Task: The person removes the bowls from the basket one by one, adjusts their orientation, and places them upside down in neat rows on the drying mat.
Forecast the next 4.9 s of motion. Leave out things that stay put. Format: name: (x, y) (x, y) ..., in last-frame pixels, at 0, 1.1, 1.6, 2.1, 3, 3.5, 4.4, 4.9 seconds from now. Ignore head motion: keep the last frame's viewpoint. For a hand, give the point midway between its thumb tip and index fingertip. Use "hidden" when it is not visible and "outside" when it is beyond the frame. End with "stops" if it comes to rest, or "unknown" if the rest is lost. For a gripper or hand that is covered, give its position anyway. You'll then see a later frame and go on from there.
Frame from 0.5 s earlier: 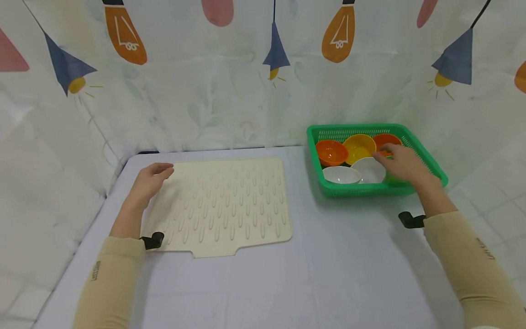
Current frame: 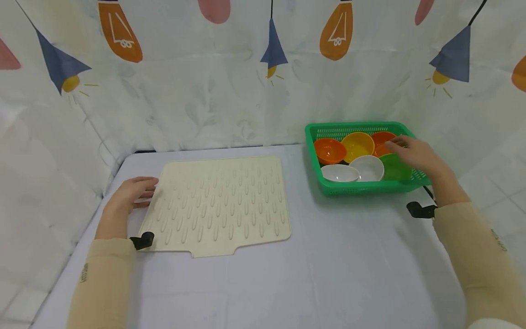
green plastic bowl: (395, 168) (395, 168) (395, 168) (386, 158) (367, 138) (331, 141) (286, 166) (270, 177)
left hand: (143, 179) (141, 193) stops
right hand: (384, 143) (398, 157) (399, 159) unknown

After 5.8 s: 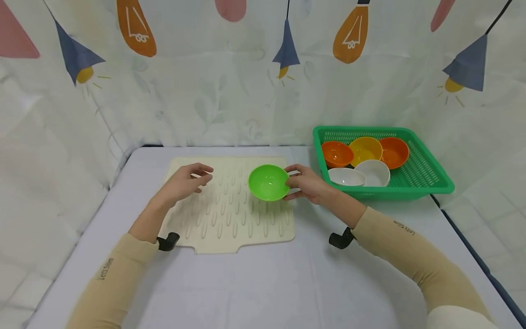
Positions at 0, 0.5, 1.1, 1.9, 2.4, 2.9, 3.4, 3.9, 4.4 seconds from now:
left hand: (202, 175) (243, 179) (243, 180) (241, 181) (245, 189) (248, 200) (255, 203) (256, 201) (256, 197)

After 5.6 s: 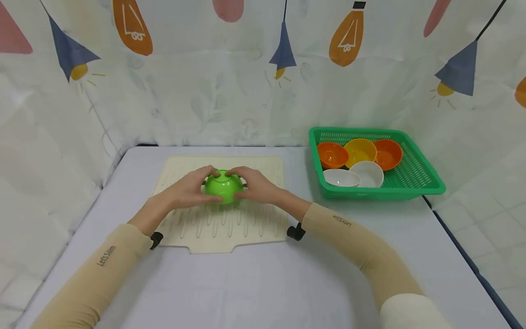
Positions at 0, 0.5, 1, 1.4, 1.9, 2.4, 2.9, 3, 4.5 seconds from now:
green plastic bowl: (224, 186) (201, 182) (186, 174) (187, 170) stops
left hand: (212, 191) (190, 184) (174, 174) (176, 170) (176, 169) (169, 164) (146, 173) (144, 175) (145, 187)
right hand: (219, 187) (197, 181) (182, 172) (184, 167) (193, 181) (214, 196) (250, 193) (257, 189) (378, 126)

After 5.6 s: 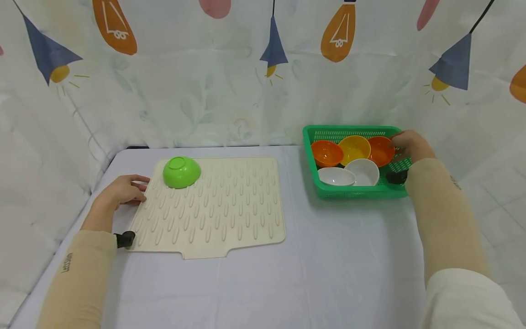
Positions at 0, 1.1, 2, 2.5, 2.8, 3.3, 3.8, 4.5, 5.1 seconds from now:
large orange plastic bowl: (380, 151) (391, 145) (349, 134) (315, 147) (297, 158) (276, 173) (266, 185) (260, 193) (256, 197)
left hand: (135, 191) (135, 191) (134, 191) (134, 191) (134, 192) (134, 192) (137, 181) (196, 187) (225, 191)
right hand: (385, 141) (402, 133) (357, 125) (322, 139) (304, 149) (281, 163) (270, 174) (264, 182) (261, 186)

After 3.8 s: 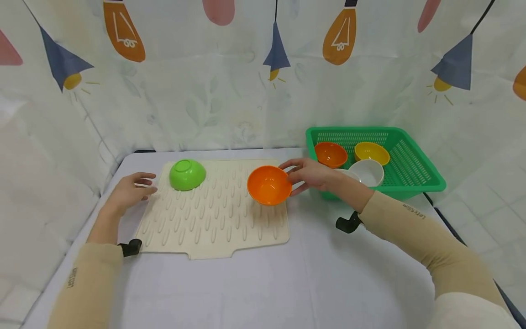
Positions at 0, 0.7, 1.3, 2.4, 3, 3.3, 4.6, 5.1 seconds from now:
large orange plastic bowl: (270, 186) (263, 193) (260, 197) (257, 198) (257, 197) (261, 198) (261, 203) (256, 202)
left hand: (145, 183) (202, 188) (230, 192) (233, 191) (240, 206) (245, 212) (251, 206) (246, 203)
right hand: (274, 176) (268, 183) (265, 187) (266, 184) (264, 184) (261, 184) (262, 191) (256, 193)

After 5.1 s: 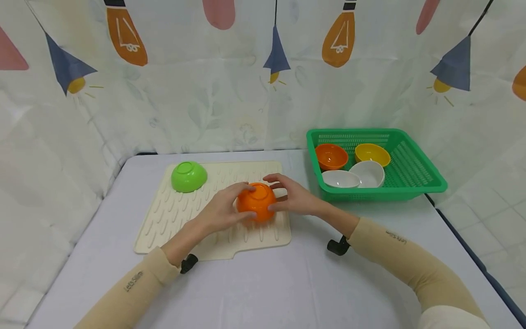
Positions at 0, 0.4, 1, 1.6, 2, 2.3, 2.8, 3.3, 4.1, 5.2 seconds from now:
large orange plastic bowl: (256, 203) (242, 201) (206, 205) (180, 208) stops
left hand: (246, 204) (229, 203) (191, 208) (160, 210) (156, 213) (157, 212) (153, 187) (139, 186) (142, 196) (142, 197)
right hand: (256, 195) (240, 202) (200, 204) (172, 207) (171, 207) (175, 207) (198, 211) (225, 212) (274, 178) (369, 144)

